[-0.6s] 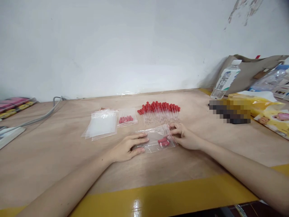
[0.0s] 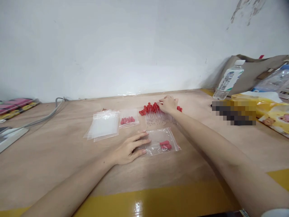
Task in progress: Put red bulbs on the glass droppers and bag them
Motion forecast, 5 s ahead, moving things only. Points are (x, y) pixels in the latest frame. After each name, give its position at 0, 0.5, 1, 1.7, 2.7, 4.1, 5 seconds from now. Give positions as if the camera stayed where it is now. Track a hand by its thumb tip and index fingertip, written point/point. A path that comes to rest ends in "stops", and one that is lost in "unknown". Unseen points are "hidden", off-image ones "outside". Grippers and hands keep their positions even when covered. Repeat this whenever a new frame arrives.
red-bulb glass dropper: (161, 108) (174, 107) (177, 128) (163, 140) (158, 142) stops
red-bulb glass dropper: hidden hidden hidden hidden (169, 108) (158, 138) (157, 139)
right hand: (158, 102)/(159, 103) (175, 96)/(176, 97) (181, 118)/(184, 121) (171, 138)/(170, 139) (165, 102)/(166, 103) (170, 135)/(167, 133) (170, 102)/(170, 103)

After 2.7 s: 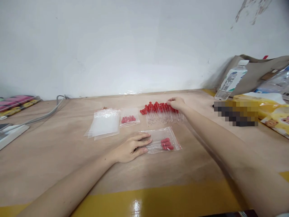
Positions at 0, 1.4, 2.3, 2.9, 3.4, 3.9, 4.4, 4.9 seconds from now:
red-bulb glass dropper: (170, 107) (159, 138) stops
red-bulb glass dropper: hidden hidden (172, 108) (180, 122) (169, 129) (159, 135) (156, 135) (157, 134)
right hand: (166, 102)/(167, 102) (171, 135)/(168, 133) (171, 101)/(172, 102) (185, 113)/(188, 115) (176, 124)/(178, 124) (169, 131)/(167, 130) (169, 130)/(170, 131) (167, 132)/(174, 131)

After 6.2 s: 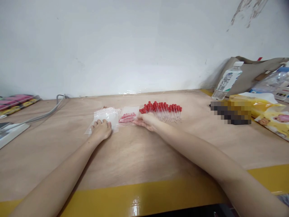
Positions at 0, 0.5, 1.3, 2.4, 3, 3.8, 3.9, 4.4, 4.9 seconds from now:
clear zip bag: (107, 121) (147, 130) (160, 141) (160, 140) stops
red-bulb glass dropper: hidden hidden (168, 107) (174, 127) (167, 137) (162, 139) (162, 139) (161, 143) (161, 142)
left hand: (109, 122)/(106, 124) (137, 141)/(142, 132) (148, 151)/(154, 142) (149, 150)/(155, 137) (150, 150)/(155, 136) (150, 150)/(156, 138) (150, 150)/(156, 138) (149, 149)/(151, 138) (149, 150)/(144, 149)
right hand: (136, 118)/(138, 115) (174, 112)/(173, 112) (167, 98)/(167, 102) (181, 118)/(183, 120) (177, 137)/(179, 134) (171, 133)/(171, 136) (170, 131)/(172, 136) (169, 133)/(174, 134) (170, 136)/(172, 132)

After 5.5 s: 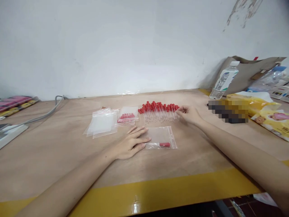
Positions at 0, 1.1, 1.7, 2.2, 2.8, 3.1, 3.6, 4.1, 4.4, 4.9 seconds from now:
red-bulb glass dropper: hidden (179, 119) (166, 134) (157, 138) stops
red-bulb glass dropper: hidden hidden hidden hidden hidden (175, 111) (175, 110) (166, 127) (161, 134) (154, 136)
left hand: (144, 146)/(152, 139) (147, 146)/(152, 137) (147, 146)/(152, 133) (147, 147)/(152, 134) (147, 146)/(153, 136) (147, 147)/(152, 137) (147, 147)/(152, 137) (147, 146)/(152, 132) stops
right hand: (176, 112)/(177, 113) (185, 106)/(187, 110) (174, 133)/(174, 132) (170, 134)/(169, 136) (173, 118)/(176, 118) (174, 104)/(175, 103) (174, 99)/(175, 102) (174, 120)/(175, 121) (171, 133)/(171, 131) (172, 122)/(170, 122)

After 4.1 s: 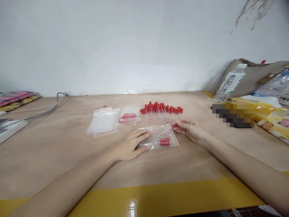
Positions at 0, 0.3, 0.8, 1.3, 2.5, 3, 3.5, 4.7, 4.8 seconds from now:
red-bulb glass dropper: (168, 129) (163, 135) (156, 137) stops
red-bulb glass dropper: hidden hidden hidden (180, 113) (166, 132) (156, 134) stops
red-bulb glass dropper: hidden hidden hidden hidden hidden hidden (181, 114) (172, 124) (168, 126)
right hand: (176, 122)/(178, 123) (173, 135)/(173, 133) (174, 124)/(173, 123) (176, 108)/(179, 109) (174, 133)/(173, 130) (168, 129)/(169, 132) (180, 109)/(183, 110) (180, 118)/(182, 119) (177, 122)/(178, 121)

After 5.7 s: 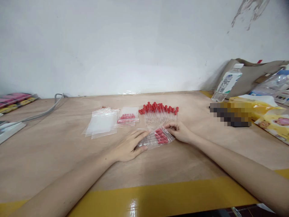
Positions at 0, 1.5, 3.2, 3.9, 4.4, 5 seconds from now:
clear zip bag: (157, 137) (137, 111) (129, 113) stops
clear zip bag: hidden (105, 121) (154, 142) stops
red-bulb glass dropper: hidden hidden hidden (169, 129) (163, 140) (156, 141)
red-bulb glass dropper: hidden hidden (175, 117) (181, 119) (187, 122) (195, 126)
left hand: (147, 148)/(152, 132) (109, 120)/(103, 117) (149, 156)/(157, 144) (149, 153)/(155, 137) (150, 152)/(156, 136) (147, 149)/(152, 139)
right hand: (164, 130)/(162, 130) (145, 108)/(145, 106) unknown

